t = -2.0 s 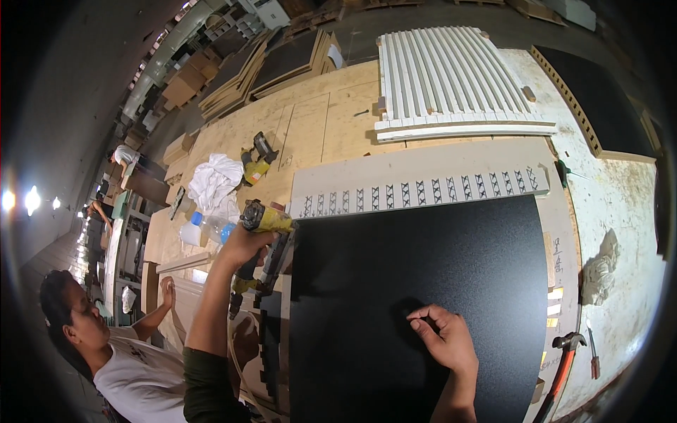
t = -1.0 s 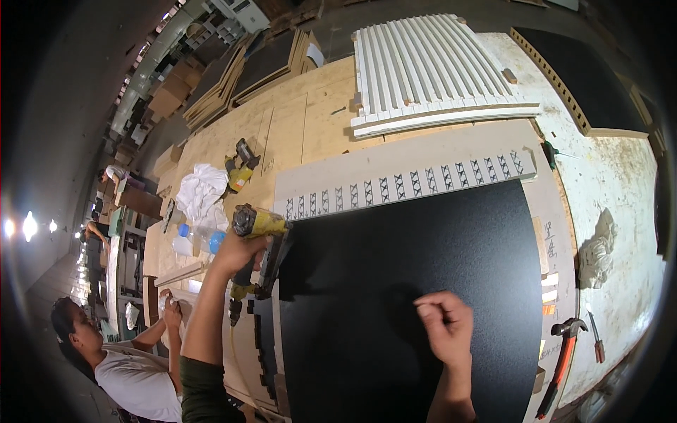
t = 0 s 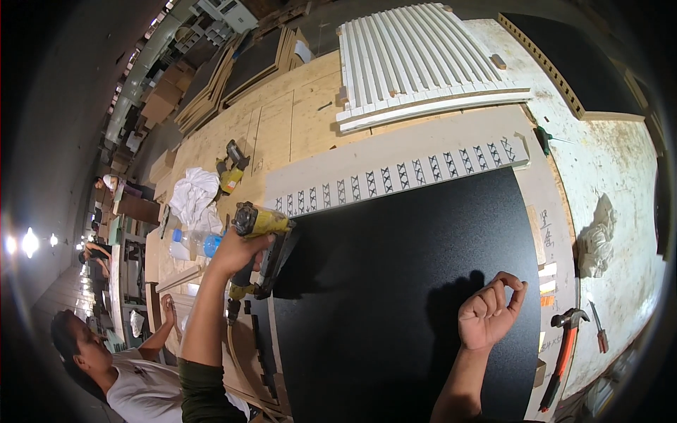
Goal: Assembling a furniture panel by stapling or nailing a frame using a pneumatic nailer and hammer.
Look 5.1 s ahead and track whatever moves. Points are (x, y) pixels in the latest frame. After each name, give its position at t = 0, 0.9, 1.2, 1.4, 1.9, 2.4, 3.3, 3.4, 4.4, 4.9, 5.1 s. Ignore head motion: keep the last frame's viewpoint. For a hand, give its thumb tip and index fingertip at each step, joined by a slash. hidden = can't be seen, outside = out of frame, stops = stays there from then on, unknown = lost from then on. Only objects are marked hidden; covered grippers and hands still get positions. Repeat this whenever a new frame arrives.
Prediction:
yellow pneumatic nailer: (261, 242) (268, 239) (269, 237) (279, 234) (281, 238) (293, 232) (306, 229) (306, 230) (321, 227) (333, 219) (340, 218)
left hand: (271, 240)/(267, 238) (280, 236)/(280, 229) (284, 235)/(284, 228) (294, 233)/(293, 224) (298, 234)/(297, 224) (309, 227)/(307, 222) (323, 225)/(320, 216) (324, 225)/(321, 218) (339, 219)/(333, 215) (355, 210)/(344, 210) (362, 209)/(349, 213)

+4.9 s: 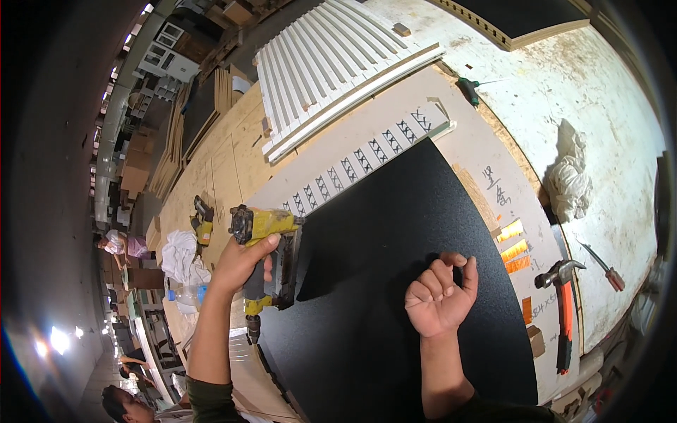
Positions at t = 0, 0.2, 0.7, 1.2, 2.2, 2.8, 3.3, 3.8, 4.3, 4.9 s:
yellow pneumatic nailer: (266, 251) (271, 248) (268, 248) (275, 241) (292, 229) (292, 232) (302, 221) (310, 214) (314, 211) (329, 200)
left hand: (278, 239)/(276, 239) (284, 235)/(281, 240) (285, 237)/(282, 235) (289, 230)/(286, 225) (311, 220)/(303, 216) (310, 222)/(300, 210) (322, 209)/(316, 209) (328, 199)/(322, 200) (335, 195)/(327, 199) (352, 184)/(342, 186)

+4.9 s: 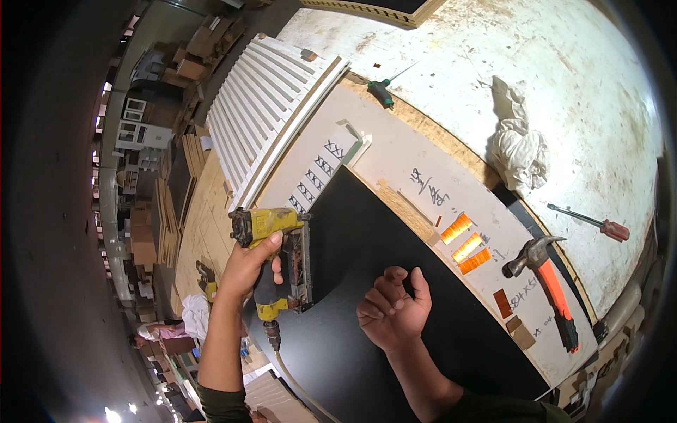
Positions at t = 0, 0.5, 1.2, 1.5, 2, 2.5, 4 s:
yellow pneumatic nailer: (270, 254) (271, 252) (278, 240) (281, 234) (287, 227) (286, 226) (291, 217)
left hand: (281, 236)/(282, 236) (278, 236)/(278, 231) (287, 219)/(289, 224) (288, 212)/(291, 218) (297, 205)/(299, 212) (298, 202)/(299, 210) (301, 193)/(301, 199)

